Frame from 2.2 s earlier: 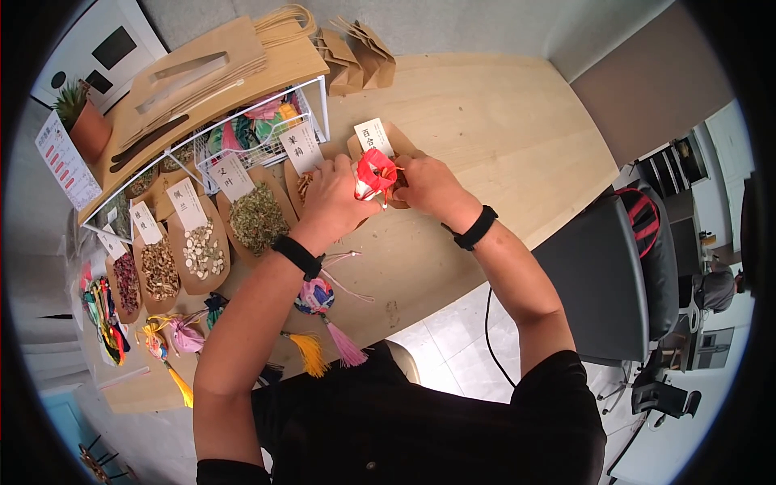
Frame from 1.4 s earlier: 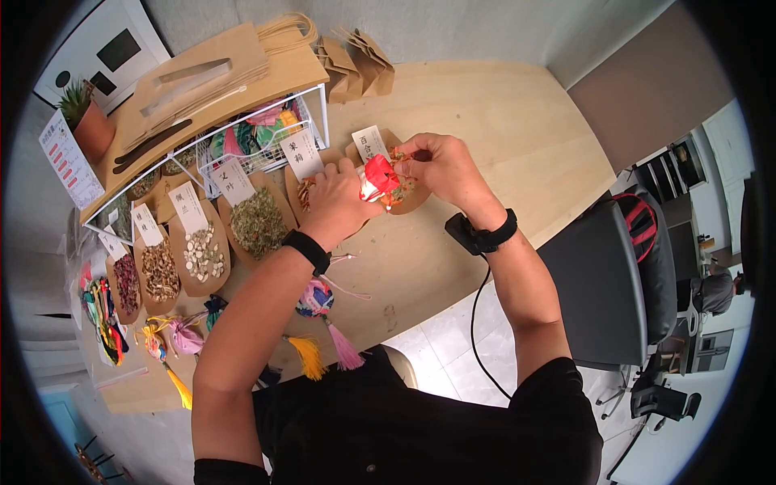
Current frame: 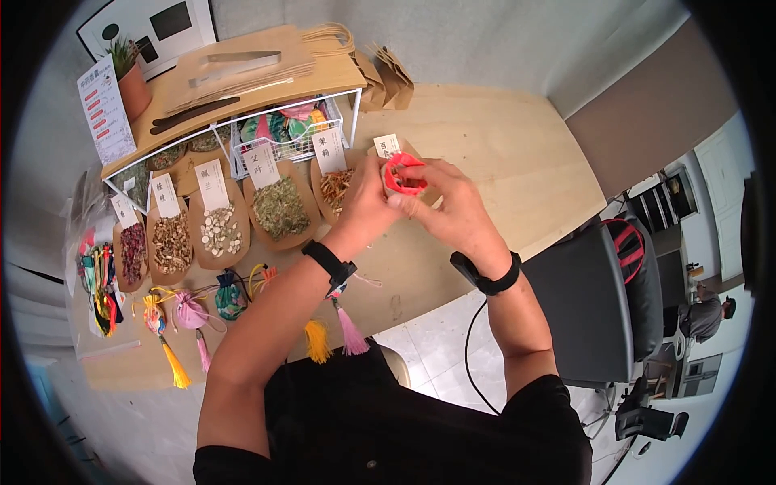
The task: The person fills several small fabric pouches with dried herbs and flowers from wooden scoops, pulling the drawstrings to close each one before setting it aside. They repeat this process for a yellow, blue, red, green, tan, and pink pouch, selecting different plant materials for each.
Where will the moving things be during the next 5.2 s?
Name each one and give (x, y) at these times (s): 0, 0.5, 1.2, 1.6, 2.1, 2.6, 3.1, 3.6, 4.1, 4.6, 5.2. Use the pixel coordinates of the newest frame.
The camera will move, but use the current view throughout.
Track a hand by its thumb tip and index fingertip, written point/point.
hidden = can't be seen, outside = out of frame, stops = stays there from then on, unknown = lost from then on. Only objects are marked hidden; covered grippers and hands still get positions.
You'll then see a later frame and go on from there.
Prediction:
red floral drawstring pouch: (404, 176) (378, 204) (389, 287) (395, 324) (393, 339) (376, 271) (375, 260) (363, 261) (354, 275) stops
green drawstring pouch with dark green tassel: (86, 261) (86, 261) (86, 261) (86, 261) (86, 261) (86, 261) (86, 261) (86, 261) (86, 261) (91, 265) (78, 277)
left hand: (410, 196)/(392, 167) (405, 222)/(358, 196) (369, 292)/(359, 281) (387, 343)/(376, 338) (364, 381)/(347, 383) (348, 263)/(336, 263) (341, 262)/(331, 251) (294, 321)/(279, 314) (92, 283)/(86, 287) (101, 275)/(83, 267) (85, 277)/(75, 281)
right hand: (398, 200)/(408, 170) (399, 226)/(408, 198) (413, 280)/(406, 275) (413, 306)/(409, 302) (419, 296)/(419, 296) (416, 243)/(415, 243) (408, 237)/(410, 228) (374, 269)/(376, 249) (384, 266)/(384, 251) (424, 285)/(424, 280) (293, 290)/(289, 283)

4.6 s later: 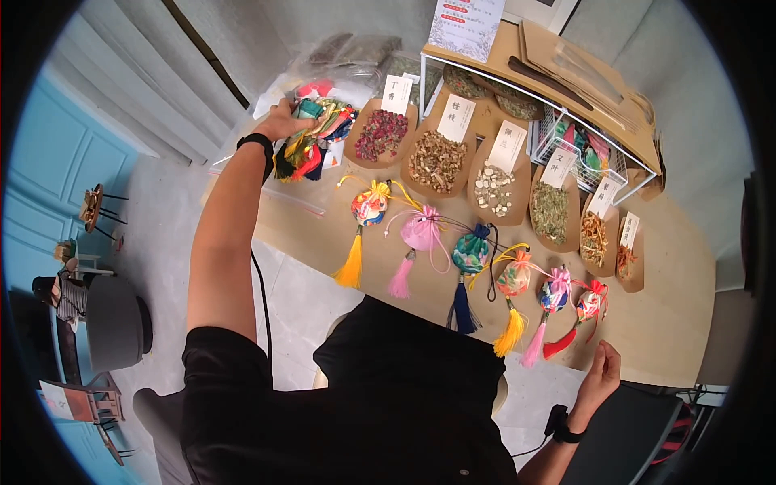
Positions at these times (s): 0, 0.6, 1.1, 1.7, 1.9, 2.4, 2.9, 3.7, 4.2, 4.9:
green drawstring pouch with dark green tassel: (308, 110) (283, 109) (343, 193) (411, 238) (410, 235) (420, 261) (396, 266) (346, 203) (331, 166) (346, 158)
left hand: (317, 126)/(292, 106) (296, 114)/(274, 109) (358, 219)/(328, 175) (429, 262)/(389, 206) (420, 277)/(382, 203) (437, 283)/(414, 229) (416, 277)/(383, 231) (358, 217)/(334, 186) (339, 184)/(318, 161) (349, 176)/(327, 153)
right hand: (602, 348)/(601, 345) (572, 290)/(572, 282) (465, 258)/(471, 231) (427, 273)/(437, 263) (429, 266)/(437, 262) (418, 287)/(424, 276) (412, 315)/(414, 275) (396, 158)/(394, 145) (358, 146)/(359, 128) (371, 149)/(367, 138)

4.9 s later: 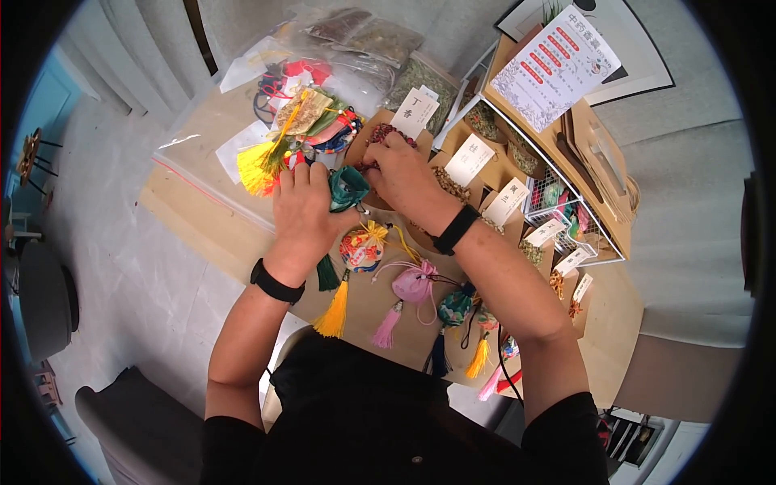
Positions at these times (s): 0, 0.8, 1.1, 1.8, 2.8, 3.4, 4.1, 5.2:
green drawstring pouch with dark green tassel: (347, 189) (349, 184) (359, 181) stops
left hand: (345, 210)/(324, 176) (353, 205)/(335, 164) (354, 206)/(337, 161) (347, 206)/(332, 161) (356, 201)/(338, 161) stops
right hand: (372, 176)/(370, 162) (364, 177)/(358, 164) (386, 159)/(384, 143) (379, 175)/(373, 152) (368, 168)/(360, 155) (387, 185)/(377, 152) (390, 153)/(391, 145) (378, 167)/(369, 144)

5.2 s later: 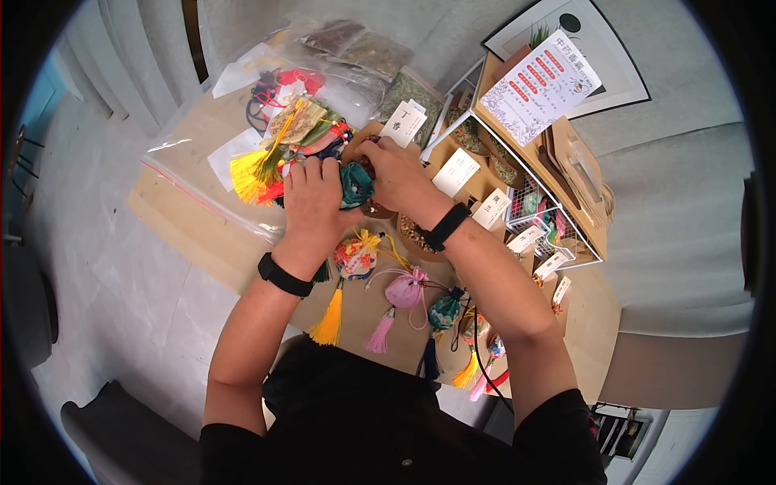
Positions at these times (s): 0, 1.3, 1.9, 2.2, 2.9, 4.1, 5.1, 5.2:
green drawstring pouch with dark green tassel: (354, 186) (355, 185) (356, 185) (356, 184) (352, 186) (475, 294) (463, 408) (462, 407)
left hand: (349, 211)/(334, 171) (353, 210)/(335, 174) (349, 210)/(336, 169) (350, 209)/(336, 169) (354, 208)/(336, 170) (478, 310)/(471, 272) (447, 411)/(440, 405) (442, 419)/(438, 407)
right hand: (369, 178)/(362, 155) (380, 169)/(374, 156) (370, 195)/(368, 176) (376, 185)/(374, 173) (358, 174)/(353, 168) (503, 335)/(507, 324) (500, 411)/(498, 412) (502, 409)/(498, 410)

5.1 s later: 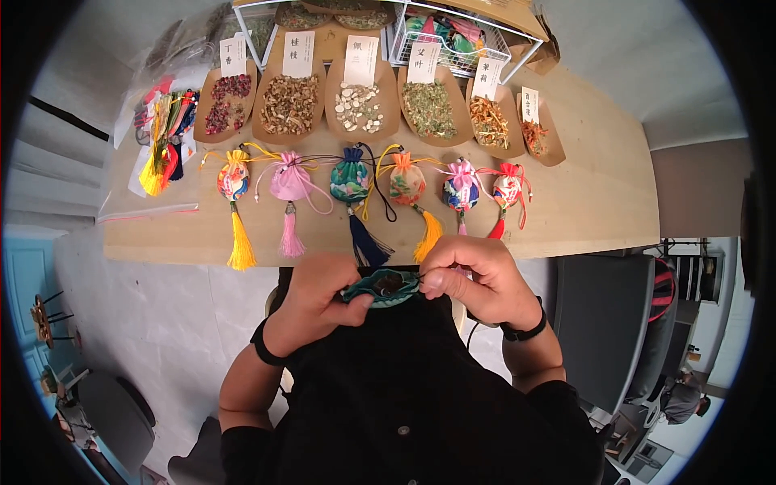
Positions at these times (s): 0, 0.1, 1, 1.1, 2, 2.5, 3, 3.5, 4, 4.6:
green drawstring pouch with dark green tassel: (383, 289) (388, 288) (365, 303) (342, 301) (249, 218) (257, 217) (257, 215) (251, 219) stops
tan drawstring pouch with yellow tassel: (161, 115) (161, 115) (161, 115) (161, 115) (161, 115) (161, 115) (161, 115) (161, 115) (143, 114) (231, 190)
left hand: (369, 298)/(346, 291) (378, 311)/(357, 295) (290, 348)/(275, 344) (268, 333)/(255, 336) (213, 210)/(208, 223) (257, 235)/(237, 210) (256, 232)/(234, 211) (158, 127)/(141, 123) (146, 122)/(138, 123) (247, 233)/(238, 239)
right hand: (427, 279)/(432, 281) (430, 275)/(433, 278) (446, 253)/(451, 258) (420, 254)/(425, 259) (300, 196)/(305, 192) (307, 213)/(305, 201) (286, 243)/(287, 234) (346, 241)/(346, 238) (351, 233)/(349, 228) (245, 212)/(266, 203)

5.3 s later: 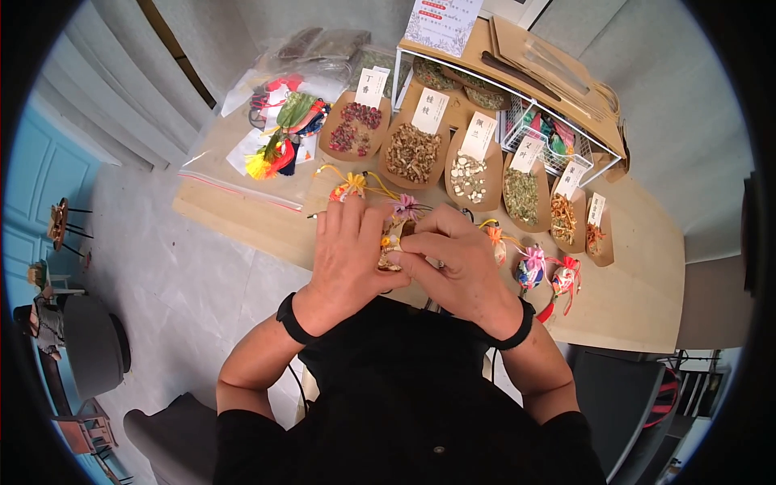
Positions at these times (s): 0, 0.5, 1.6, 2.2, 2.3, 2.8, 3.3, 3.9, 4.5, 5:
tan drawstring pouch with yellow tassel: (395, 242) (401, 201) (394, 157) (408, 150) (410, 147) (413, 147) (406, 148) (400, 149) (415, 150) (413, 150)
left hand: (400, 267)/(389, 211) (397, 228)/(386, 183) (386, 179)/(374, 144) (399, 173)/(387, 134) (404, 170)/(390, 132) (408, 166)/(394, 131) (400, 171)/(384, 133) (392, 172)/(380, 132) (412, 167)/(397, 132) (407, 171)/(395, 131)
right hand: (399, 260)/(404, 248) (427, 180)/(427, 178) (419, 158)/(412, 140) (415, 138)/(409, 129) (414, 137)/(408, 128) (416, 131)/(406, 123) (420, 172)/(416, 142) (416, 151)/(414, 141) (418, 133)/(411, 126) (432, 129)/(424, 119)

